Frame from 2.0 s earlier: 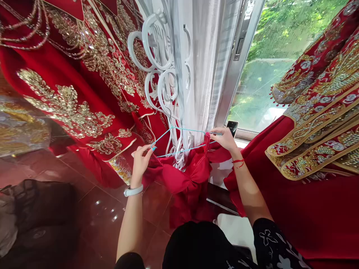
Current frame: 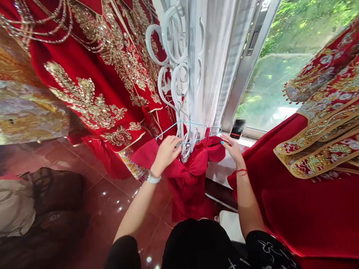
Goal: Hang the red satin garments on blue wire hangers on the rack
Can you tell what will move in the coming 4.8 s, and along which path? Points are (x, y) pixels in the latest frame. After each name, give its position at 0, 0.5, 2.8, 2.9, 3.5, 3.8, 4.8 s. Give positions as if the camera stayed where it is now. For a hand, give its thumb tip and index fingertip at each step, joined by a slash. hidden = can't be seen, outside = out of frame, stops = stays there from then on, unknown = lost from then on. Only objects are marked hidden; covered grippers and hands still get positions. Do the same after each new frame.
left hand: (180, 146)/(184, 139) (207, 144)/(208, 141) unknown
right hand: (220, 143)/(220, 135) (232, 139)/(229, 137) (209, 142)/(213, 132) (203, 139)/(208, 130) (207, 134)/(207, 128) (213, 132)/(209, 128) (214, 128)/(210, 125)

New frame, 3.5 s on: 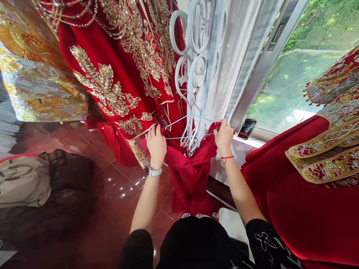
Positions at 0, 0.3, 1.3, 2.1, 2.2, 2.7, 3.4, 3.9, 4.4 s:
red satin dress: (190, 170) (191, 170) (191, 168) (191, 177) (192, 180) (191, 176) (196, 173) (190, 174) (191, 176)
left hand: (161, 136)/(159, 125) (160, 137)/(157, 125) (155, 131)/(154, 127) (154, 150)/(158, 146) (157, 153)/(160, 149) (156, 157)/(157, 154) (156, 162)/(157, 158) (160, 169)/(160, 167) (163, 171)/(158, 164)
right hand: (217, 129)/(217, 124) (222, 128)/(219, 124) (224, 124)/(220, 121) (230, 146)/(226, 145) (228, 150)/(223, 149) (227, 151)/(223, 156) (221, 140)/(221, 136) (212, 138)/(209, 140) (210, 135)/(214, 142)

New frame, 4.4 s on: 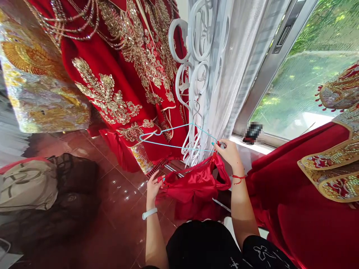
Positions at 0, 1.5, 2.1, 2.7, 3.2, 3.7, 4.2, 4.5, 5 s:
red satin dress: (194, 185) (195, 185) (195, 186) (195, 185) (194, 182) (198, 181) (202, 183) (205, 179) (202, 181)
blue wire hanger: (188, 137) (197, 136) (194, 135) (197, 135) (196, 135) (199, 134) stops
left hand: (165, 179)/(160, 171) (170, 149)/(164, 128) (159, 176)/(160, 176) (164, 149)/(153, 133) (167, 157)/(167, 148) (171, 144)/(170, 144) stops
right hand: (213, 142)/(218, 150) (214, 140)/(211, 133) (172, 153)/(170, 153) (174, 155)/(171, 156) (204, 152)/(201, 145) (234, 160)/(234, 163) (250, 156)/(252, 150) (250, 139)/(251, 135) (237, 137)/(234, 130)

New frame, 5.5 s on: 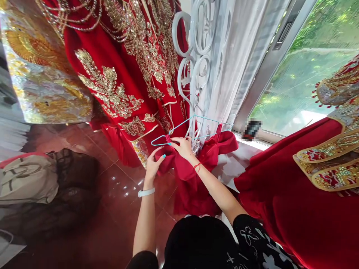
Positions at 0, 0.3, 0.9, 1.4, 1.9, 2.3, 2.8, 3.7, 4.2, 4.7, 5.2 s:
red satin dress: (194, 172) (191, 172) (195, 170) (203, 168) (206, 167) (206, 167) (205, 170) (193, 172) stops
left hand: (165, 154)/(162, 146) (159, 146)/(158, 141) (176, 139)/(175, 137) (207, 144)/(209, 137) (222, 140)/(223, 137) (222, 140)/(222, 134) (218, 141)/(224, 137) (169, 137)/(163, 126) (166, 141)/(168, 131) (169, 140)/(168, 132) (164, 140)/(165, 133)
right hand: (169, 143)/(167, 140) (170, 143)/(169, 144) (217, 140)/(216, 135) (243, 143)/(241, 141) (250, 138)/(248, 138) (246, 130)/(242, 131) (226, 130)/(223, 127) (215, 138)/(216, 128) (169, 150)/(164, 145) (224, 130)/(220, 124) (225, 126)/(222, 123)

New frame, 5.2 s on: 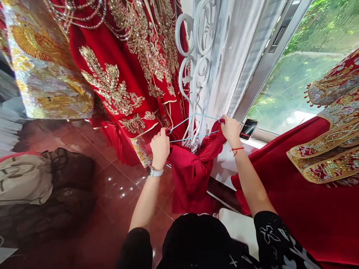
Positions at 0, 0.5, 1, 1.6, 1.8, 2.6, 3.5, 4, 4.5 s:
red satin dress: (192, 166) (193, 167) (195, 165) (193, 179) (194, 181) (197, 170) (195, 173) (193, 176) (194, 178)
blue wire hanger: (195, 126) (195, 127) (196, 127) (184, 128) (184, 128) (193, 127) (190, 125) stops
left hand: (165, 137)/(165, 131) (163, 139)/(162, 130) (160, 136)/(161, 131) (160, 156)/(163, 150) (158, 158)/(161, 154) (151, 157)/(153, 154) (155, 166)/(157, 165) (153, 171)/(155, 175) (157, 169)/(149, 163)
right hand: (224, 124)/(220, 121) (222, 127)/(219, 124) (235, 124)/(227, 121) (231, 153)/(227, 158) (228, 153)/(227, 159) (234, 136)/(233, 133) (219, 135)/(217, 136) (215, 141)/(213, 142) (218, 133)/(214, 128)

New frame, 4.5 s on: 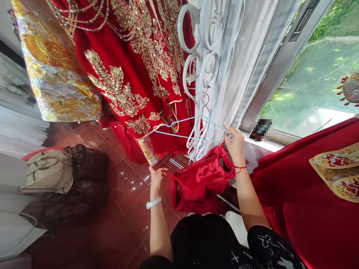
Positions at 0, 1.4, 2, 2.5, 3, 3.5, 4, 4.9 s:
red satin dress: (199, 181) (201, 174) (199, 176) (201, 175) (200, 172) (203, 174) (209, 175) (201, 172)
blue wire hanger: (195, 128) (201, 127) (202, 129) (203, 127) (203, 127) (203, 129) (203, 130) (199, 128)
left hand: (162, 170)/(155, 163) (180, 173)/(183, 166) (160, 154)/(154, 146) (178, 142)/(171, 124) (176, 141)/(176, 133) (177, 134)/(178, 136) (178, 136)/(180, 138) (171, 154)/(165, 145)
right hand: (226, 134)/(222, 129) (175, 145)/(171, 144) (178, 148)/(177, 148) (180, 149)/(177, 148) (228, 154)/(233, 148) (250, 158)/(249, 159) (247, 132)/(247, 128) (173, 142)/(172, 139)

